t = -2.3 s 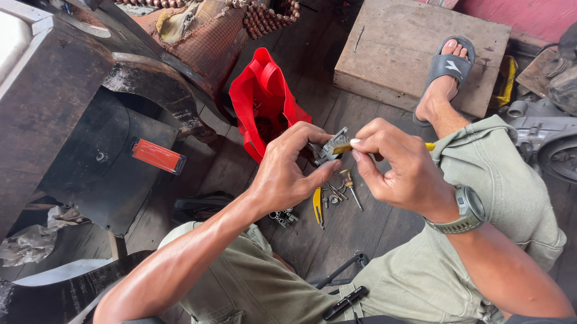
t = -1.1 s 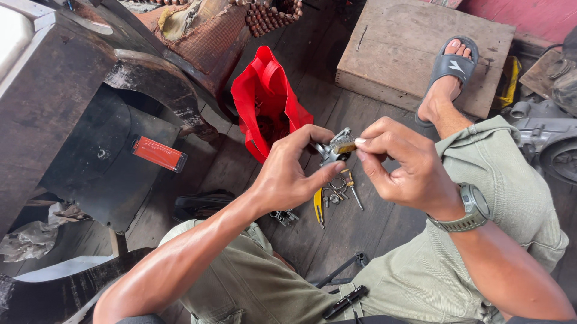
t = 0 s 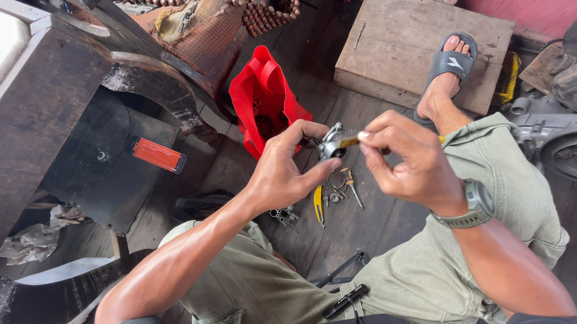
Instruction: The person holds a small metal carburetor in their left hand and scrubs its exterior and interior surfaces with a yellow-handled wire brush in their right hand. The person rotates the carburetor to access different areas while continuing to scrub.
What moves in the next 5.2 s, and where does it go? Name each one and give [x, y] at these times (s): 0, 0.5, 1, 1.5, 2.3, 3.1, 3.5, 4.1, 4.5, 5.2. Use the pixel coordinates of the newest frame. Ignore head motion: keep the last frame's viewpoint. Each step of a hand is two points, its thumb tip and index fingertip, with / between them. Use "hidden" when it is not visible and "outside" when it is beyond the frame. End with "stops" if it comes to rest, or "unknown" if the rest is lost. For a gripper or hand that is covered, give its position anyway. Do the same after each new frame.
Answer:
small metal carburetor: [330, 144] [336, 146] [335, 150] [332, 143] [334, 144] [335, 136] [331, 129] [322, 119] [331, 135] [333, 139]
yellow-handled wire brush: [386, 140] [387, 142] [381, 147] [394, 138] [408, 133] [381, 152] [370, 167] [373, 166] [384, 132] [402, 123]
left hand: [338, 161]/[329, 135] [341, 163]/[334, 141] [342, 168]/[334, 143] [341, 160]/[332, 138] [337, 162]/[330, 141] [329, 147]/[339, 117] [331, 144]/[330, 110] [323, 128]/[327, 104] [319, 131]/[337, 118] [319, 132]/[340, 124]
right hand: [362, 144]/[366, 145] [360, 146]/[366, 148] [355, 152]/[357, 153] [367, 140]/[371, 141] [376, 129]/[382, 134] [378, 140]/[385, 134] [356, 150]/[364, 149] [364, 139]/[371, 144] [358, 137]/[363, 136] [368, 131]/[381, 138]

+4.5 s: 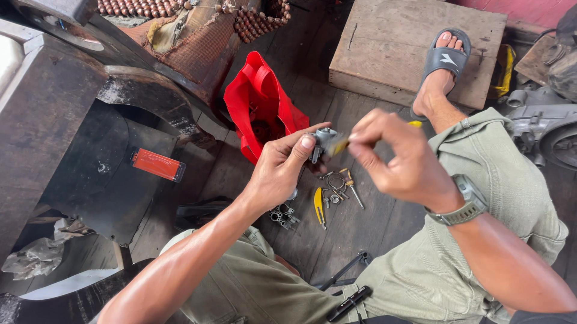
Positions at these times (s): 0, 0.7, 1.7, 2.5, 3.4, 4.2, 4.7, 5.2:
yellow-handled wire brush: [374, 136] [392, 126] [378, 138] [376, 142] [379, 142] [384, 140] [384, 140] [376, 147]
left hand: [310, 137]/[328, 123] [310, 139]/[331, 129] [311, 143]/[326, 128] [304, 138]/[322, 120] [308, 138]/[322, 116] [320, 146]/[325, 121] [309, 145]/[324, 122] [305, 144]/[324, 123]
right hand: [348, 141]/[354, 141] [358, 135]/[372, 142] [348, 148]/[360, 153] [349, 149]/[359, 152] [349, 144]/[358, 149] [353, 141]/[362, 144] [353, 147]/[360, 152] [345, 154]/[354, 158]

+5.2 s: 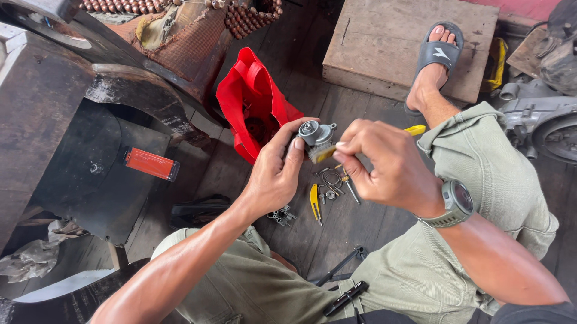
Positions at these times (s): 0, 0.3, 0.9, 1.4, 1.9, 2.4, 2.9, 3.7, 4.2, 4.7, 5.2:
small metal carburetor: [316, 136] [313, 139] [303, 136] [302, 132] [305, 131] [301, 131] [297, 175] [302, 200] [305, 206] [306, 211] [305, 211]
yellow-handled wire brush: [368, 142] [399, 120] [381, 128] [372, 143] [358, 154] [373, 142] [358, 167] [337, 187] [336, 191] [340, 193] [343, 196]
left hand: [297, 141]/[316, 119] [294, 144]/[318, 124] [303, 142]/[308, 121] [305, 138]/[308, 116] [304, 134]/[309, 112] [303, 139]/[302, 114] [301, 185]/[291, 161] [311, 207]/[291, 192] [317, 210]/[300, 198] [316, 213]/[302, 203] [317, 214]/[289, 199]
right hand: [337, 150]/[346, 154] [371, 117]/[378, 122] [353, 124]/[362, 128] [347, 134]/[354, 141] [341, 146]/[348, 151] [351, 131]/[362, 135] [346, 165]/[353, 160] [324, 192]/[325, 190] [320, 196]/[320, 197] [322, 199]/[324, 201] [323, 203]/[327, 205]

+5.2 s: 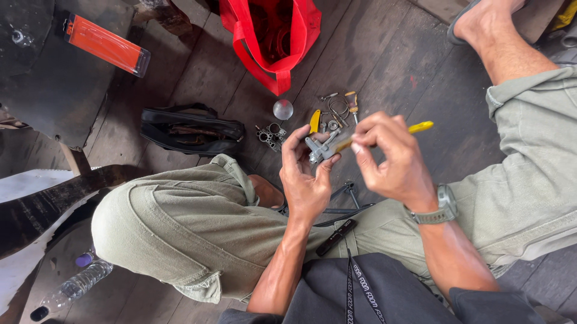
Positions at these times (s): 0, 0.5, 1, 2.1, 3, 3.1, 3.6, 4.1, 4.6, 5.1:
yellow-handled wire brush: [381, 138] [383, 139] [387, 137] [383, 150] [383, 152] [391, 144] [374, 149] [397, 132] [402, 131] [383, 140]
left hand: [338, 153]/[307, 129] [340, 156]/[315, 132] [340, 156]/[314, 131] [340, 155]/[314, 132] [344, 158]/[320, 128] [345, 159]/[320, 126] [339, 156]/[313, 120] [327, 160]/[334, 129] [325, 159]/[336, 133] [334, 163]/[334, 134]
right hand: [352, 142]/[358, 146] [351, 143]/[356, 149] [355, 141]/[359, 145] [360, 146]/[358, 148] [365, 146]/[361, 146] [376, 137]/[372, 134] [357, 149]/[358, 142] [373, 137]/[377, 140] [374, 134]/[376, 138] [362, 140]/[365, 143]

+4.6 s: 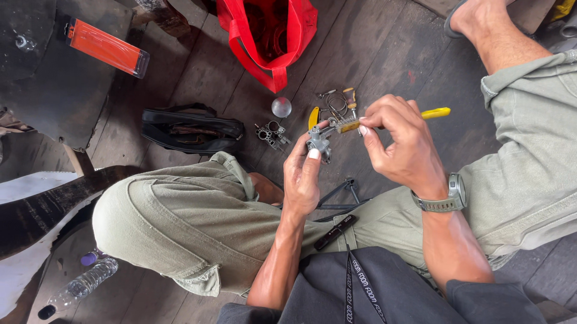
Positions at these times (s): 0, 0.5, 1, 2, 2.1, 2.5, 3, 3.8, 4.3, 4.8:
small metal carburetor: [319, 142] [326, 143] [338, 153] [320, 167] [320, 164] [336, 159] [345, 160] [340, 142] [317, 119] [316, 125]
yellow-handled wire brush: [392, 120] [374, 129] [368, 149] [342, 163] [342, 160] [359, 158] [374, 156] hidden hidden hidden
left hand: [317, 150]/[327, 125] [326, 155]/[326, 126] [337, 164]/[337, 134] [150, 190]/[140, 179] [185, 187]/[168, 185] [167, 192]/[148, 192] [342, 185]/[315, 137] [323, 143]/[333, 133] [310, 131]/[306, 101] [310, 138]/[303, 102]
right hand: [365, 124]/[367, 128] [353, 130]/[356, 133] [360, 146]/[361, 148] [323, 188]/[346, 162] [324, 185]/[347, 158] [339, 182]/[374, 153] [347, 173]/[389, 156] [410, 85]/[430, 119] unknown

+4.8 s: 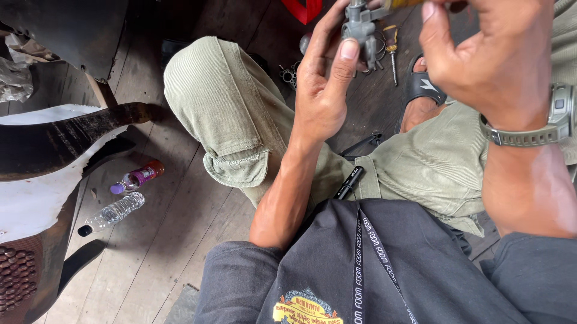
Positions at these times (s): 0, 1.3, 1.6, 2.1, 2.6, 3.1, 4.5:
small metal carburetor: [361, 31] outside outside outside outside outside outside
left hand: [352, 46]/[347, 1] outside outside outside outside outside outside

